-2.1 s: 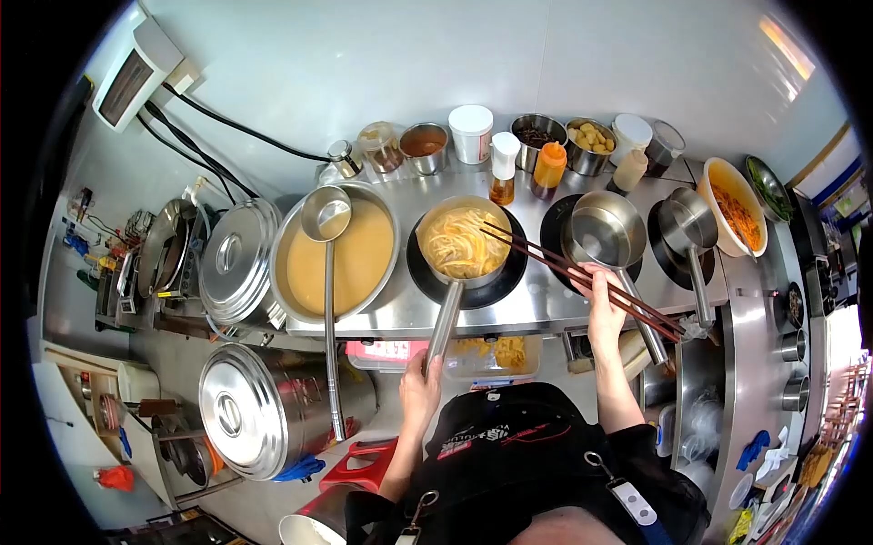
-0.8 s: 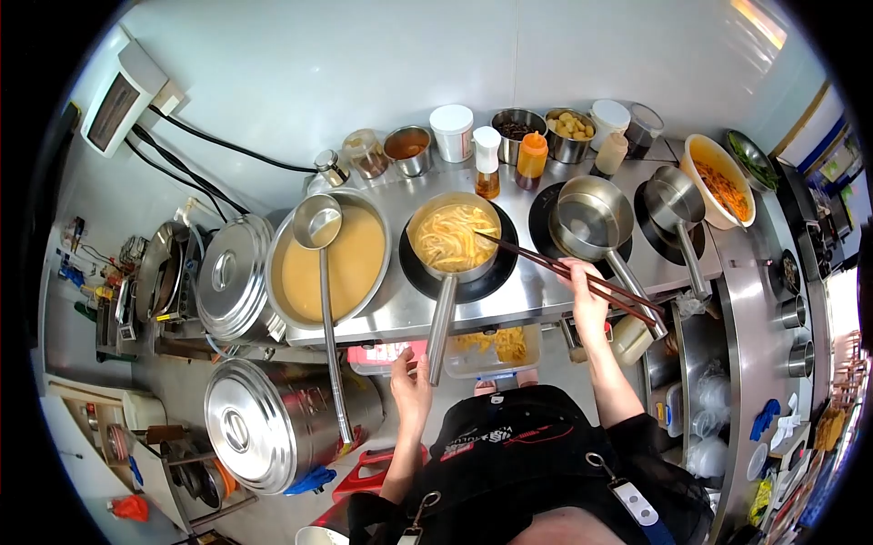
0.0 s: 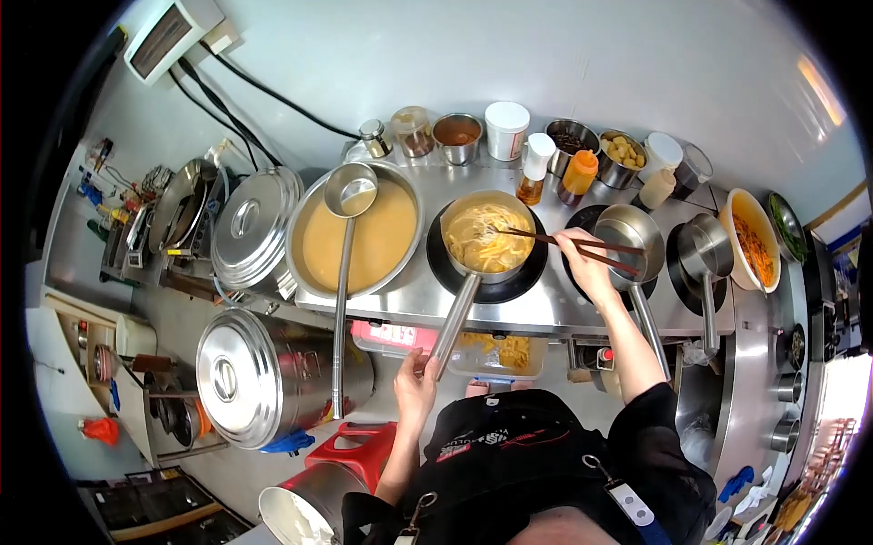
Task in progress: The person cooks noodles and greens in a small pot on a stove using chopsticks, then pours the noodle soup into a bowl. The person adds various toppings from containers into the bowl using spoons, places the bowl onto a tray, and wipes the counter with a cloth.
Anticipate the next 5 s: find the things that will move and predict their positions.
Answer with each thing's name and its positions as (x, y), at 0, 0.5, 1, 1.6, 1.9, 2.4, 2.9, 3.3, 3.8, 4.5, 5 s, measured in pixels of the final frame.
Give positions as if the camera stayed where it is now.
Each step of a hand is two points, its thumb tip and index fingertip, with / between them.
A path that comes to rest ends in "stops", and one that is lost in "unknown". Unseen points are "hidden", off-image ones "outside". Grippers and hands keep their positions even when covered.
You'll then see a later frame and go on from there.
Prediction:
long brown wooden chopsticks: (570, 247) (572, 246) (558, 238) (574, 262) (572, 247) (550, 257) (540, 262) (533, 261) (533, 259) (541, 254) (562, 232)
right hand: (560, 238)/(558, 238) (559, 244)/(561, 247) (543, 233)/(541, 233) (562, 257)/(559, 255) (564, 241)/(560, 238) (541, 251)/(538, 248) (533, 256)/(530, 255) (523, 259)/(521, 256) (525, 256)/(523, 254) (525, 253)/(526, 253) (548, 228)/(551, 235)

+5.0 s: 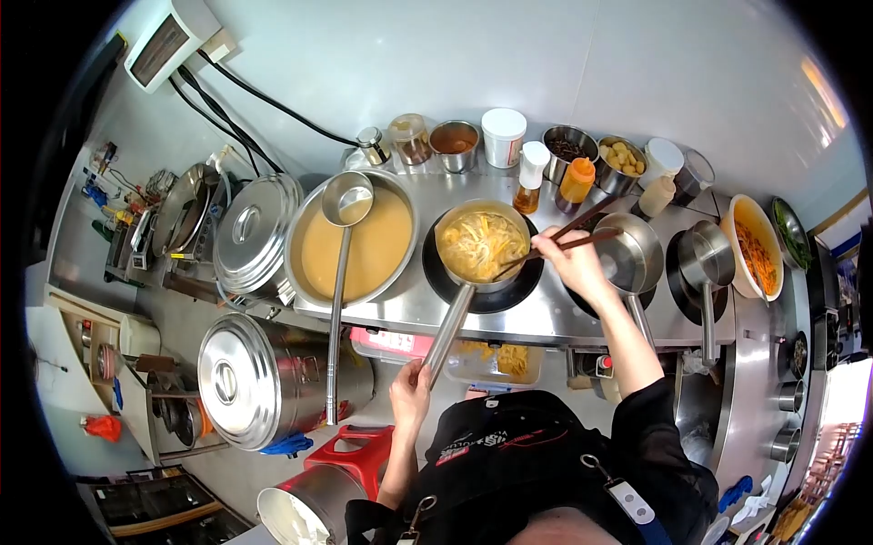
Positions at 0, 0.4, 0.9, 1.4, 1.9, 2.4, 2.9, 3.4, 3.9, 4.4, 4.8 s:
long brown wooden chopsticks: (552, 245) (568, 246) (571, 250) (605, 259) (602, 305) (646, 341) (799, 347) (839, 344) (820, 270) (831, 287) (838, 297)
left hand: (426, 368)/(420, 363) (427, 367)/(421, 363) (425, 366)/(419, 364) (424, 367)/(418, 362) (419, 348)/(416, 339) (505, 335)/(502, 325) (703, 324)/(701, 323) (780, 295)/(785, 288) (800, 263)/(803, 258) (788, 214)/(788, 213) (780, 210)/(783, 210)
right hand: (538, 241)/(541, 248) (555, 239)/(553, 239) (557, 241)/(559, 248) (605, 246)/(594, 245) (625, 305)/(609, 301) (658, 332)/(639, 325) (811, 372)/(806, 363) (843, 343)/(840, 337) (817, 260)/(817, 259) (828, 279)/(828, 278) (846, 305)/(842, 302)

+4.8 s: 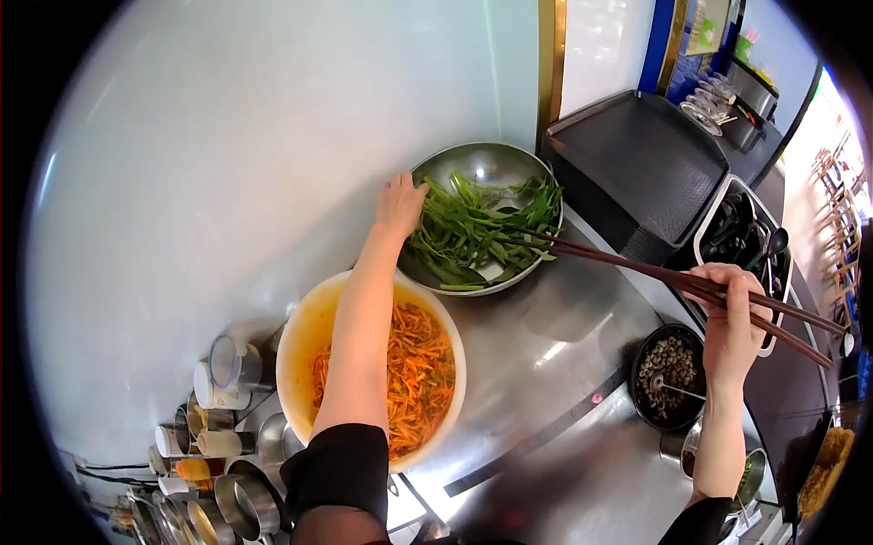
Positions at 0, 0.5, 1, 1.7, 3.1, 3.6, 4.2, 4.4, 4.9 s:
long brown wooden chopsticks: (682, 282) (687, 262) (721, 206) (531, 126) (460, 171) (548, 168) (471, 149) (459, 158) (521, 165)
bunch of leafy greens: (464, 211) (468, 201) (453, 205) (419, 148) (420, 170) (433, 178) (425, 162) (422, 159) (380, 134)
left hand: (412, 200)/(424, 186) (393, 158)/(395, 160) (374, 166)/(381, 169) (324, 131)/(327, 153) (370, 155)/(358, 184) (359, 171)/(356, 196) (359, 159)/(365, 172) (365, 157)/(374, 167) (342, 168)/(359, 173)
right hand: (740, 279)/(714, 276) (753, 261)/(720, 253) (809, 206)/(765, 193) (521, 164)/(518, 161) (447, 183)/(448, 174) (509, 116)/(506, 122) (451, 173)/(458, 171) (439, 184)/(443, 182) (475, 145)/(475, 151)

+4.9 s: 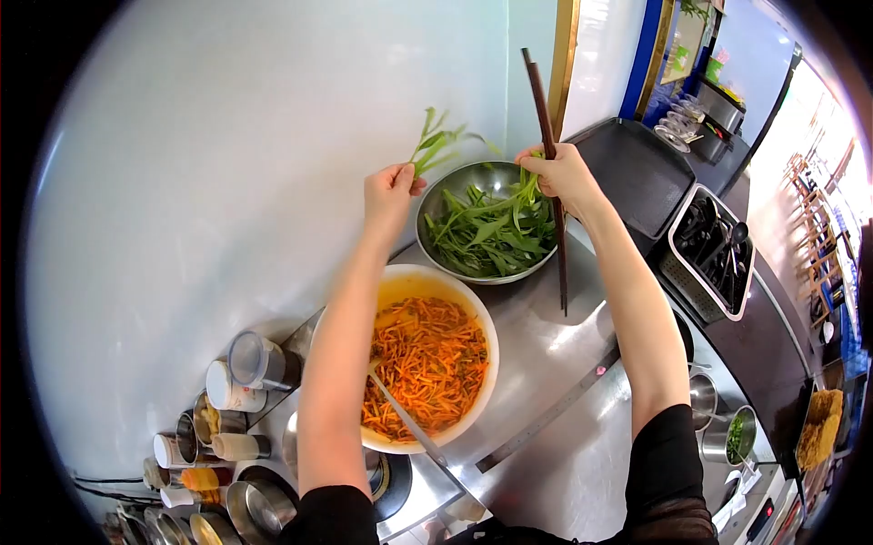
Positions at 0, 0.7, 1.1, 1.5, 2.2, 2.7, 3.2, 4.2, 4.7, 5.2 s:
long brown wooden chopsticks: (552, 177) (539, 209) (523, 222) (514, 348) outside outside outside outside stops
bunch of leafy greens: (439, 147) (500, 188) (486, 182) (322, 341) outside (217, 538) stops
left hand: (416, 170)/(424, 176) (494, 197)/(503, 204) (497, 205)/(495, 199) (305, 414)/(296, 394) outside outside/(193, 544) outside outside stops
right hand: (522, 162)/(520, 166) (512, 165)/(509, 168) (493, 161)/(494, 164) (490, 167)/(464, 183) outside outside outside outside stops

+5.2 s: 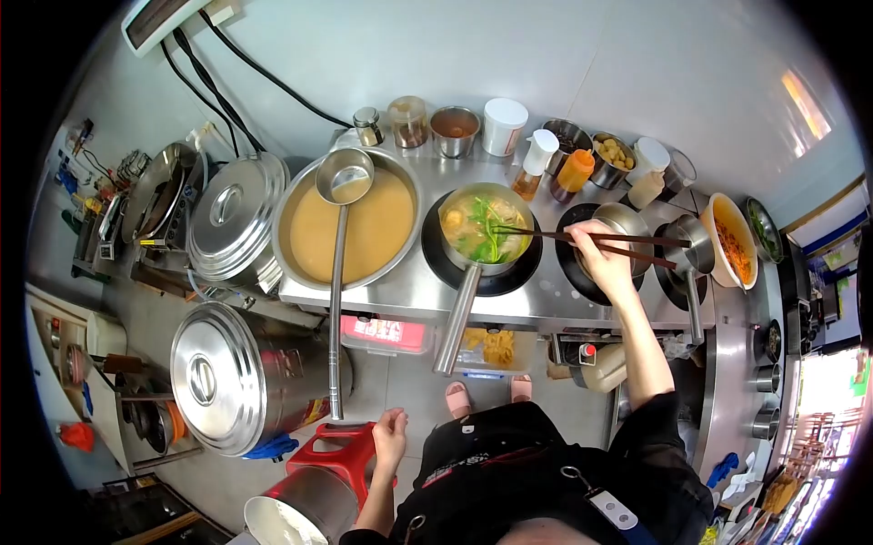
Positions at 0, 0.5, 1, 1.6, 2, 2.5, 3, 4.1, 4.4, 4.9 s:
long brown wooden chopsticks: (589, 241) (578, 235) (567, 235) (601, 242) (622, 264) (555, 325) (549, 290) (522, 308) (525, 304) (534, 298)
beige squeeze bottle: (644, 189) (644, 189) (644, 189) (644, 189) (644, 189) (644, 189) (646, 188) (574, 188) (635, 155) (648, 191)
left hand: (403, 416)/(402, 411) (408, 415)/(406, 411) (413, 413)/(411, 410) (425, 417)/(422, 411) (460, 415)/(457, 414) (541, 289)/(548, 299) (544, 263)/(550, 274) (514, 268)/(522, 278) (519, 265)/(527, 273) (529, 265)/(534, 272)
right hand: (574, 233)/(572, 236) (564, 228)/(563, 226) (549, 233)/(549, 233) (581, 237)/(580, 239) (604, 257)/(602, 255) (590, 331)/(584, 301) (637, 190)/(654, 182) (577, 195)/(566, 172) (632, 173)/(632, 145) (641, 197)/(653, 186)

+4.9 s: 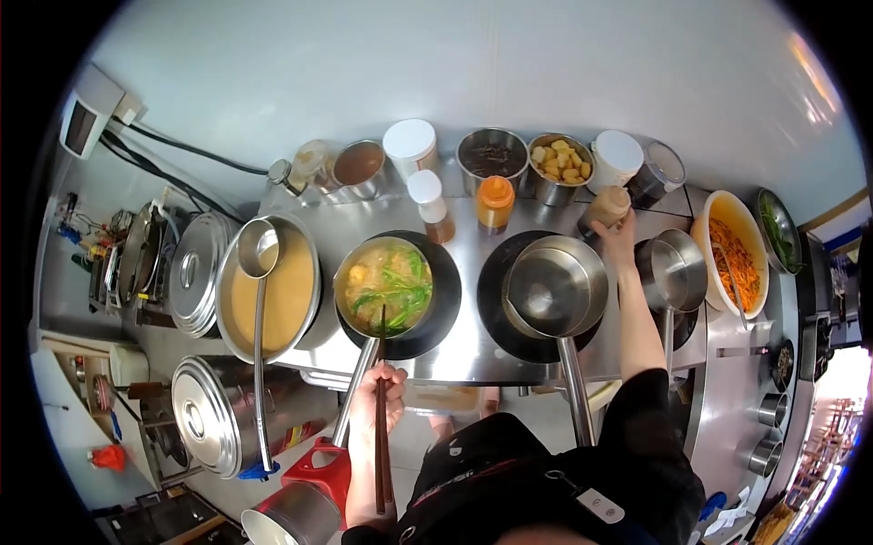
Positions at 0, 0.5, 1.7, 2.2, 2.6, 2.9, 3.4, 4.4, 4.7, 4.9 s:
long brown wooden chopsticks: (381, 406) (381, 413) (365, 424) (387, 411) (427, 383) (445, 385) (449, 412) (463, 402) stops
oil spray bottle with white top: (431, 206) (434, 203) (480, 302) (474, 179) (475, 163) stops
left hand: (380, 367)/(384, 376) (376, 369)/(380, 382) (355, 383)/(358, 397) (374, 370)/(380, 385) (407, 351)/(416, 366) (441, 415)/(457, 422) (415, 422)/(418, 424) (435, 406)/(433, 408) stops
right hand: (593, 223)/(613, 203) (412, 219)/(438, 174) (414, 314)/(423, 285) (422, 190)/(442, 162) (430, 405)/(413, 376) (435, 390)/(435, 374) (458, 416)/(455, 394) (460, 402)/(464, 398) (462, 399)/(465, 397) (464, 395)/(467, 394)

